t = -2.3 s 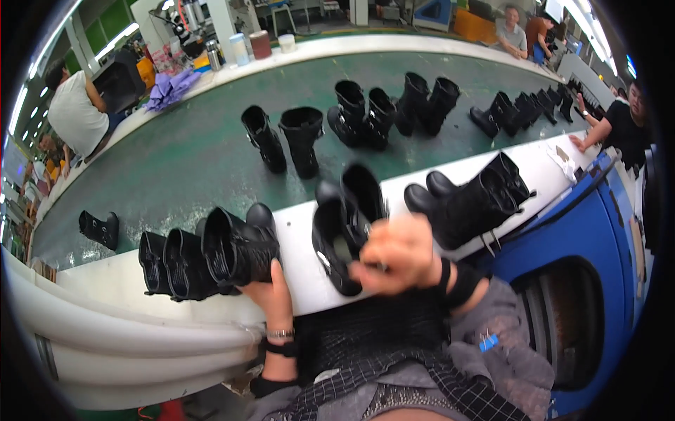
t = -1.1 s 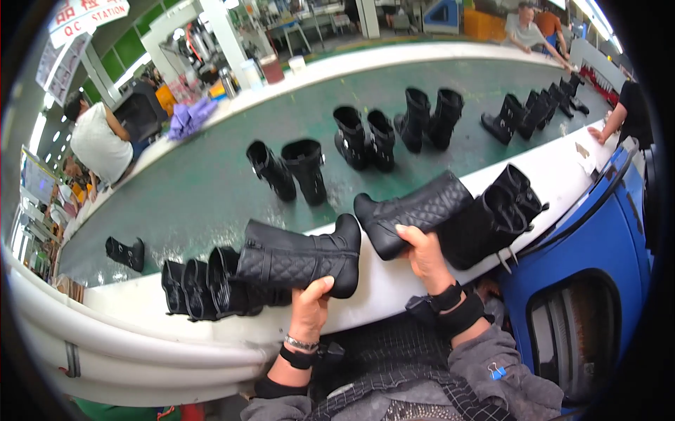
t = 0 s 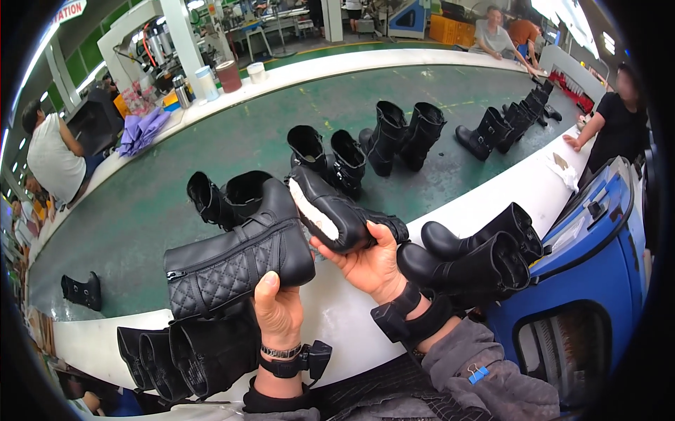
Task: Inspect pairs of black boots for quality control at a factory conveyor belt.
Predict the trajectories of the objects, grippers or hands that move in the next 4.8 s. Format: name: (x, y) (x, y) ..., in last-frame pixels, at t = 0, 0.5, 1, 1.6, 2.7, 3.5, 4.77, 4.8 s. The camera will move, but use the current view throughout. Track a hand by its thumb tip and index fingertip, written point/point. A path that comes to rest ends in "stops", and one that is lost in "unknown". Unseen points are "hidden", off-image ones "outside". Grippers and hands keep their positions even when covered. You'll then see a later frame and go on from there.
black quilted buckle boot: (243, 258) (249, 249) (262, 227) (268, 228) (272, 277) (288, 236) (245, 221) (245, 221)
black quilted buckle boot: (340, 214) (357, 208) (370, 204) (368, 209) (345, 235) (349, 172) (327, 191) (328, 191)
left hand: (275, 274)/(268, 235) (232, 280)/(254, 235) (211, 278)/(242, 230) (217, 280)/(245, 231) (263, 262)/(279, 250) (250, 270)/(259, 247) (236, 274)/(243, 251) (236, 274)/(243, 251)
right hand: (373, 221)/(331, 215) (385, 219)/(339, 209) (399, 210)/(357, 205) (391, 219)/(347, 210) (380, 242)/(355, 234) (379, 210)/(365, 205) (361, 228)/(340, 220) (361, 228)/(340, 220)

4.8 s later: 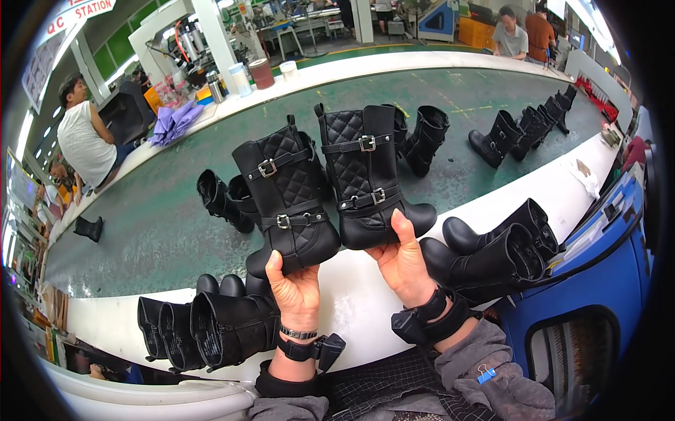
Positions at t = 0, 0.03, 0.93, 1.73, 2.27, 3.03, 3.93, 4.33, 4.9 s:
black quilted buckle boot: (288, 200) (288, 200) (287, 213) (267, 233) (141, 193) (165, 265) stops
black quilted buckle boot: (367, 177) (367, 177) (358, 193) (291, 231) (190, 195) (169, 228) stops
black quilted buckle boot: (219, 200) (219, 200) (219, 200) (219, 200) (219, 200) (219, 200) (283, 206) (335, 261) (334, 303)
black quilted buckle boot: (243, 198) (243, 198) (243, 198) (243, 198) (243, 198) (243, 198) (317, 238) (397, 271) (392, 299)
left hand: (273, 252)/(281, 233) (273, 253)/(281, 233) (267, 261)/(285, 225) (249, 262)/(274, 227) (270, 262)/(285, 247) (289, 265)/(306, 251) (266, 253)/(312, 233) (305, 257)/(324, 245) (320, 303)/(344, 249)
right hand: (398, 213)/(377, 206) (398, 213)/(377, 206) (397, 220)/(361, 207) (273, 306)/(282, 213) (155, 161)/(159, 147) (199, 231)/(177, 201) (250, 207)/(257, 189) (487, 268)/(482, 214) (397, 309)/(377, 253)

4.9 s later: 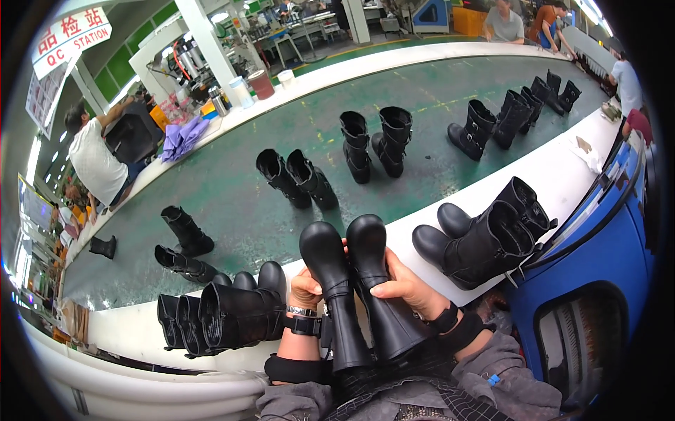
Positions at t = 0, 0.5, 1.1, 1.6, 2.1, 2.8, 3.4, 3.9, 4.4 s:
black quilted buckle boot: (335, 295) (272, 263) (274, 262) (276, 267) (293, 227) (295, 201) (295, 203) (294, 203) (291, 220)
black quilted buckle boot: (382, 286) (393, 221) (402, 229) (406, 233) (376, 197) (362, 178) (362, 178) (359, 183) (353, 197)
left hand: (314, 291)/(335, 242) (296, 252)/(319, 247) (303, 251)/(333, 244) (312, 252)/(342, 243) (288, 245)/(308, 224) (288, 244)/(292, 230) (287, 245)/(292, 230) (287, 248)/(291, 232) (281, 257)/(299, 225)
right hand: (376, 291)/(362, 243) (361, 220)/(336, 230) (368, 225)/(343, 239) (373, 228)/(345, 242) (393, 195)/(371, 198) (396, 194)/(377, 199) (397, 194)/(375, 200) (394, 198)/(373, 200) (389, 203)/(363, 203)

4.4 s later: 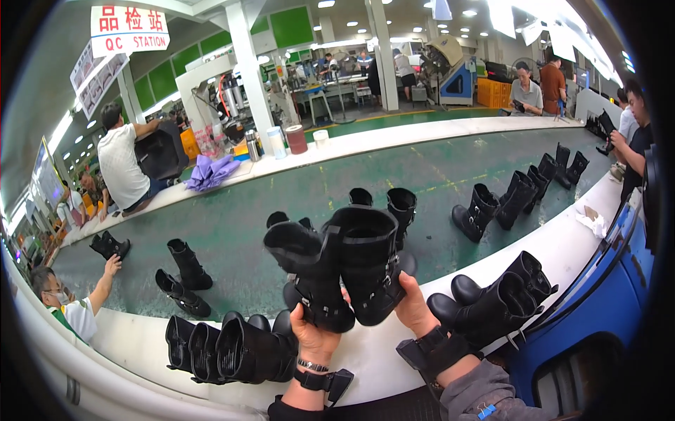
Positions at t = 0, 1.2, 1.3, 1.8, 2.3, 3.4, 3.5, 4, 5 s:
black quilted buckle boot: (311, 276) (326, 271) (331, 272) (350, 278) (372, 315) (230, 278) (232, 275) (224, 284) (224, 284)
black quilted buckle boot: (369, 263) (355, 269) (357, 270) (380, 264) (388, 284) hidden hidden (230, 257) (230, 257)
black quilted buckle boot: (286, 239) (286, 239) (286, 239) (286, 239) (286, 239) (286, 239) (286, 239) (286, 239) (255, 301)
black quilted buckle boot: (294, 250) (294, 250) (294, 250) (294, 250) (294, 250) (294, 250) (294, 250) (294, 250) (287, 290)
left hand: (297, 307)/(316, 281) (320, 300)/(353, 287) (320, 301)/(353, 288) (321, 304)/(339, 287) (348, 340)/(322, 280) (279, 310)/(295, 293) (280, 309)/(297, 293) (280, 311)/(304, 303) (296, 302)/(323, 285)
right hand: (402, 272)/(378, 270) (383, 226)/(365, 226) (390, 233)/(370, 229) (367, 304)/(403, 237) (414, 325)/(406, 295) (223, 265)/(228, 251) (230, 271)/(234, 257) (267, 263)/(261, 244) (315, 338)/(305, 283)

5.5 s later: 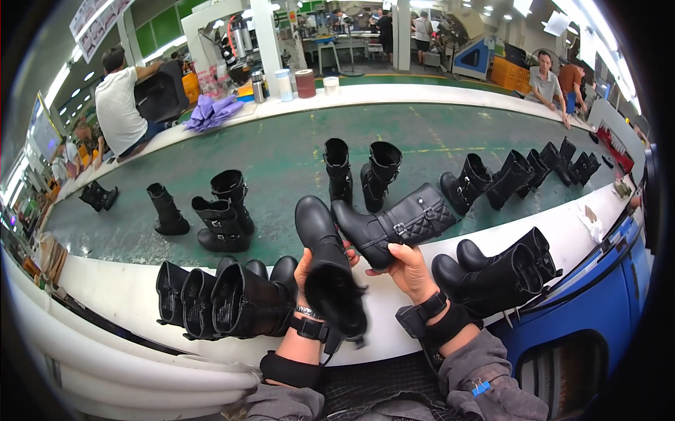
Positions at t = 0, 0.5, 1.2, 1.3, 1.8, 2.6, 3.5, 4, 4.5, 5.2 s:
black quilted buckle boot: (329, 268) (296, 289) (296, 276) (299, 276) (288, 265) (261, 241) (295, 294) stops
black quilted buckle boot: (392, 224) (397, 232) (382, 267) (382, 268) (334, 192) (365, 209) (400, 326) (389, 320) (398, 323) (396, 326)
metal lasting pliers: (513, 312) (513, 312) (513, 312) (513, 312) (513, 312) (513, 312) (513, 312) (511, 286) (563, 268) (458, 288)
left hand: (305, 248)/(334, 237) (300, 249)/(343, 243) (315, 250)/(332, 242) (316, 250)/(333, 241) (292, 252)/(313, 238) (280, 253)/(313, 247) (409, 298)/(402, 268) (395, 294)/(394, 269) (398, 261)/(401, 269) (417, 288)/(403, 275)
right hand: (393, 246)/(379, 233) (399, 265)/(364, 236) (388, 267)/(397, 233) (405, 255)/(389, 227) (331, 216)/(336, 205) (353, 240)/(363, 224) (492, 324)/(489, 312) (492, 310)/(502, 288) (553, 294)/(554, 277) (478, 289)/(457, 263)

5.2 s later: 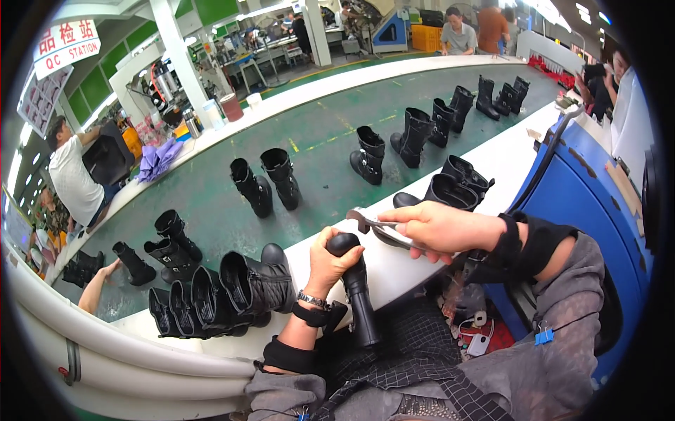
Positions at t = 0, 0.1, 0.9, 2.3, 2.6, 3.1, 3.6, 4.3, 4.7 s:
black quilted buckle boot: (355, 286) (357, 285) (357, 288) (341, 266) (345, 265) (346, 258) (351, 250) (303, 219) (207, 220)
metal lasting pliers: (382, 229) (382, 181) (354, 199) (497, 169) (510, 163) hidden hidden hidden hidden
left hand: (362, 248)/(346, 240) (365, 247)/(348, 240) (368, 251)/(353, 242) (318, 216)/(323, 227) (318, 223)/(327, 232) (320, 224)/(331, 228) (318, 226)/(329, 231) (299, 232)/(318, 216) (298, 242)/(309, 233)
right hand: (403, 225)/(378, 210) (409, 196)/(383, 176) (390, 211)/(359, 190) (503, 185)/(506, 166) (507, 187)/(517, 168) (478, 217)/(480, 202) (469, 213)/(468, 197) (299, 207)/(310, 200) (207, 219)/(218, 217)

